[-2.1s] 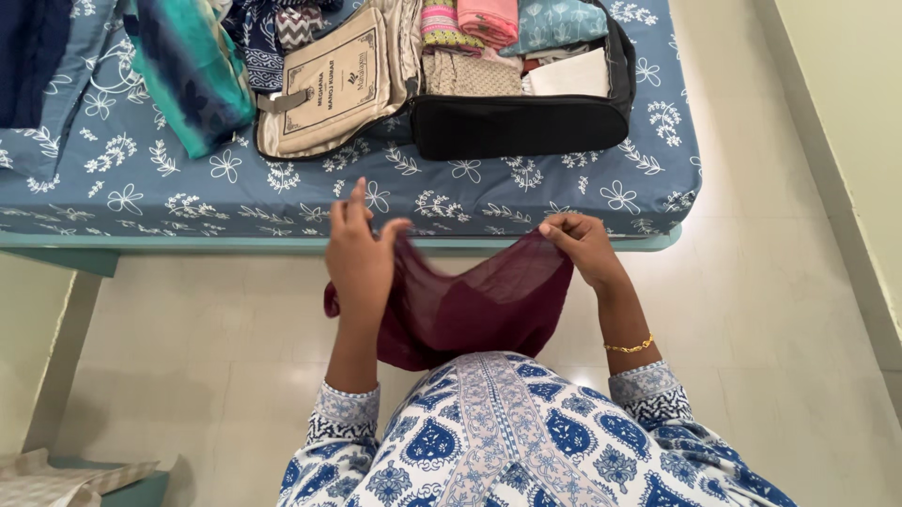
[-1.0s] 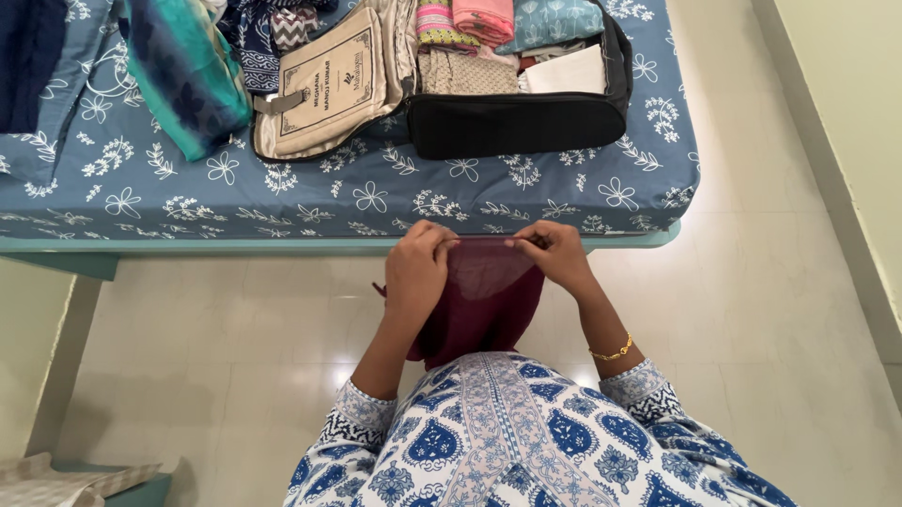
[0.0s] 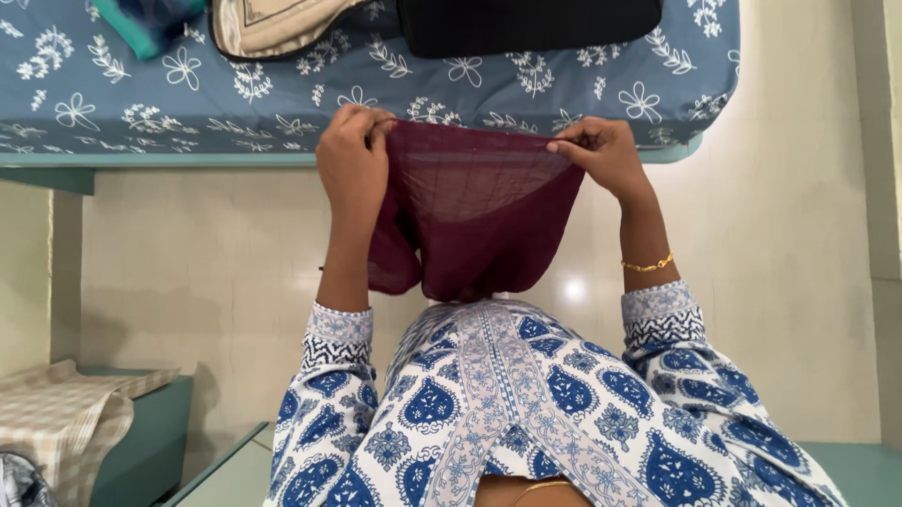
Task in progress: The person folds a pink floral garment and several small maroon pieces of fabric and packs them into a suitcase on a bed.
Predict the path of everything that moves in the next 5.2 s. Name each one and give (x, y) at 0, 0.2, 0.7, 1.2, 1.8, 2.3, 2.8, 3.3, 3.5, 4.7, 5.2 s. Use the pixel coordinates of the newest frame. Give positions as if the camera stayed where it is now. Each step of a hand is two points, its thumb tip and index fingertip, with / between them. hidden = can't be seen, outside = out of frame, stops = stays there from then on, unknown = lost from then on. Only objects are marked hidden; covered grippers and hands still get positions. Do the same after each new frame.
sheer maroon fabric: (469, 208) (475, 204) (477, 214) (481, 254) (485, 232) (466, 207) (474, 238) (476, 249) (474, 243) (473, 207) (481, 199)
left hand: (388, 120)/(388, 119) (390, 117)/(389, 116) (384, 126)/(380, 119) (510, 186)/(505, 143) (482, 156)/(487, 151) (401, 116)/(404, 111) (477, 170)/(454, 127) (499, 183)/(493, 167) (486, 175)/(482, 168) (457, 146)/(455, 145) (387, 116)/(385, 120)
right hand: (553, 146)/(559, 145) (552, 145)/(558, 143) (558, 138)/(561, 135) (505, 173)/(507, 169) (513, 176)/(522, 175) (537, 172)/(544, 172) (524, 168)/(515, 168) (505, 173)/(504, 172) (506, 177)/(507, 173) (554, 136)/(550, 120) (579, 150)/(581, 135)

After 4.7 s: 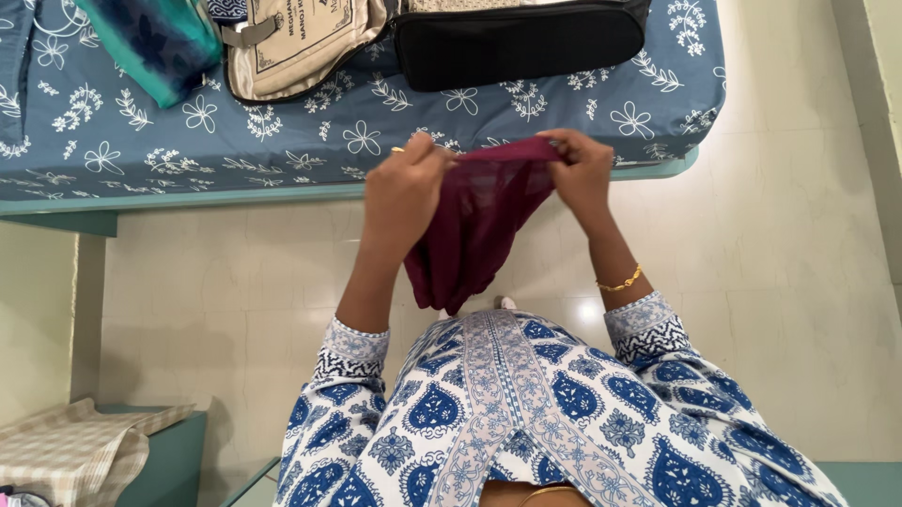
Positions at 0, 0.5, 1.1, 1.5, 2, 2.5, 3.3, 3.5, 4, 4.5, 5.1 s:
sheer maroon fabric: (469, 218) (477, 210) (476, 256) (500, 253) (495, 251) (496, 250) (493, 235) (480, 224) (482, 259) (527, 252) (519, 203)
left hand: (450, 159)/(448, 158) (383, 133)/(381, 138) (411, 165)/(404, 165) (500, 214)/(478, 170) (482, 188)/(468, 186) (492, 190)/(483, 164) (472, 170)/(473, 165) (446, 142)/(446, 142) (476, 139)/(471, 117) (529, 176)/(534, 163) (516, 102)/(520, 95)
right hand: (546, 148)/(541, 132) (571, 161)/(572, 145) (559, 206)/(544, 201) (512, 177)/(518, 196) (506, 191)/(504, 192) (525, 194)/(520, 197) (523, 192)/(528, 192) (529, 195)/(537, 194) (545, 190)/(540, 196) (552, 182)/(546, 171) (576, 200)/(583, 195)

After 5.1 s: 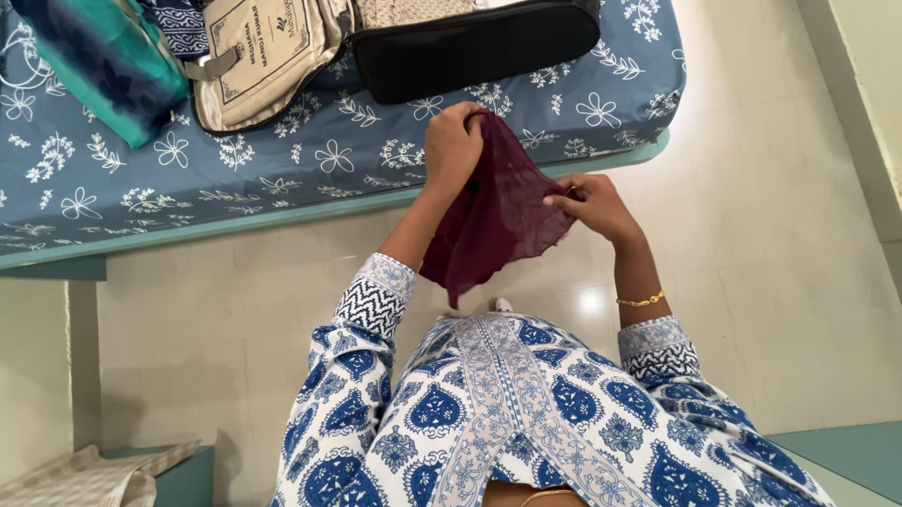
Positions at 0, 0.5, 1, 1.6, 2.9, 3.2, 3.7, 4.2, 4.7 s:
sheer maroon fabric: (493, 211) (493, 227) (461, 256) (449, 255) (448, 267) (445, 265) (430, 269) (396, 264) (395, 301)
left hand: (476, 114)/(480, 106) (503, 159)/(485, 129) (444, 180)/(437, 168) (437, 183)/(431, 181) (443, 213)/(439, 199) (437, 218)/(438, 207) (394, 212)/(406, 198) (344, 203)/(348, 198) (337, 311)/(344, 314)
right hand: (550, 202)/(557, 196) (538, 189)/(543, 177) (501, 221)/(487, 200) (480, 202)/(478, 195) (446, 200)/(450, 199) (445, 208)/(446, 206) (430, 246)/(435, 232) (436, 289)/(428, 284) (437, 268)/(428, 266)

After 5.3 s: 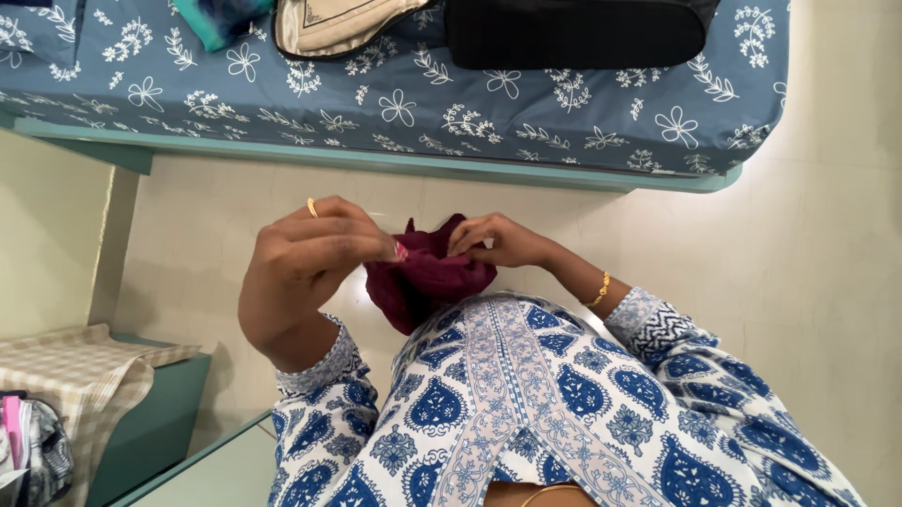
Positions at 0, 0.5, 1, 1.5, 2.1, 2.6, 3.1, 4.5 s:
sheer maroon fabric: (427, 275) (418, 266) (421, 242) (407, 222) (398, 218) (395, 208) (356, 201) (398, 190)
left hand: (383, 252)/(390, 247) (378, 263)/(378, 249) (333, 187)/(327, 180) (316, 139)/(319, 134) (319, 133)/(324, 128) (253, 120)/(252, 113) (172, 91)/(174, 85) (217, 99)/(217, 93)
right hand: (469, 263)/(451, 260) (440, 262)/(427, 241) (464, 212)/(465, 207) (458, 206)/(447, 200) (440, 228)/(439, 219) (476, 185)/(475, 178) (476, 206)/(470, 206) (567, 110)/(563, 114)

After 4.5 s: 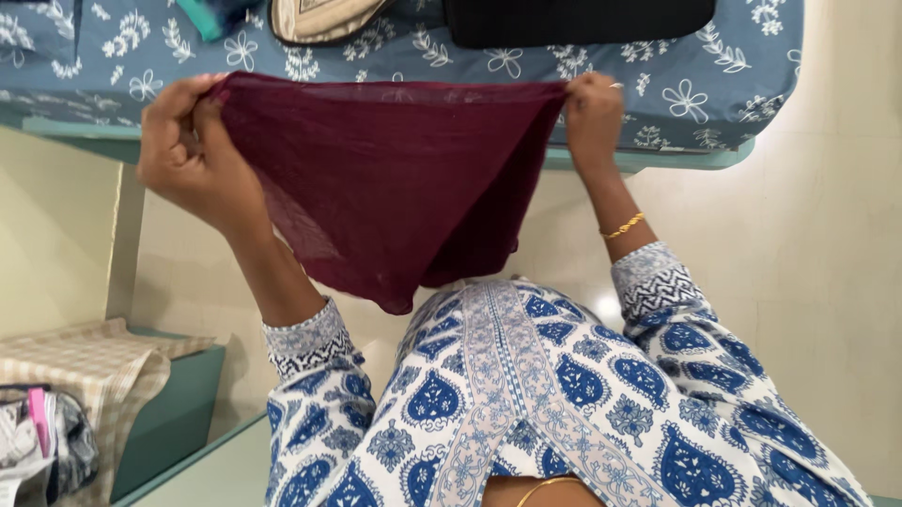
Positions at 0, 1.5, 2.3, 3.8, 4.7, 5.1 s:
sheer maroon fabric: (397, 180) (387, 179) (455, 245) (469, 219) (478, 210) (475, 222)
left hand: (205, 89)/(203, 83) (158, 72)/(141, 68) (435, 137)/(441, 129) (461, 159)/(464, 148) (458, 136)/(456, 129) (476, 145)/(475, 136)
right hand: (574, 93)/(569, 97) (539, 127)/(539, 123) (510, 177)/(505, 169) (523, 177)/(519, 173) (529, 181)/(520, 168) (490, 198)/(502, 175)

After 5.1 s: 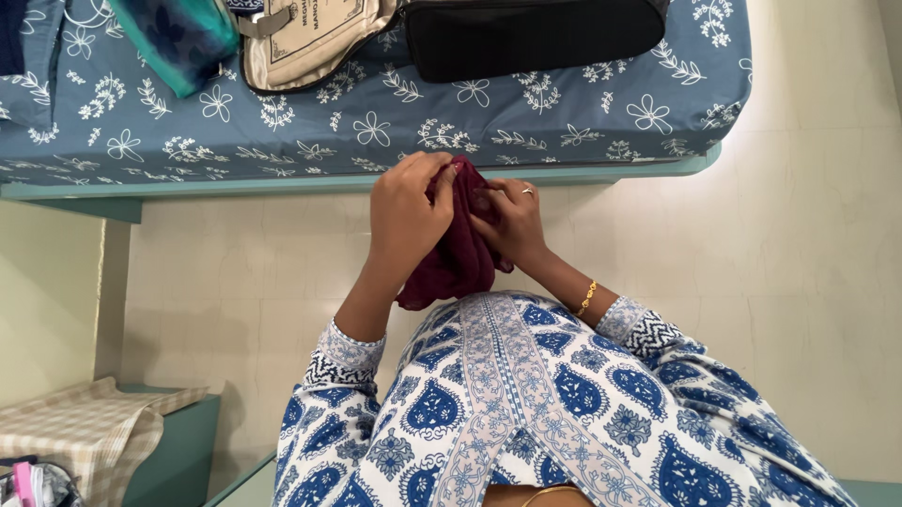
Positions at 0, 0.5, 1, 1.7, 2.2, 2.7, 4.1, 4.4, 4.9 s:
sheer maroon fabric: (458, 239) (447, 235) (440, 234) (444, 222) (433, 217) (425, 219) (462, 241) (469, 243) (475, 230)
left hand: (450, 167)/(448, 159) (416, 163)/(414, 158) (384, 150)/(382, 147) (365, 153)/(364, 148) (331, 148)/(330, 144) (316, 144)/(312, 142) (456, 187)/(437, 159) (479, 191)/(469, 181) (455, 178)/(439, 174)
right hand: (472, 217)/(482, 194) (489, 196)/(484, 189) (493, 220)/(496, 221) (513, 186)/(513, 176) (517, 191)/(511, 181) (512, 197)/(508, 191) (497, 177)/(492, 174) (483, 182)/(479, 177) (509, 166)/(500, 155)

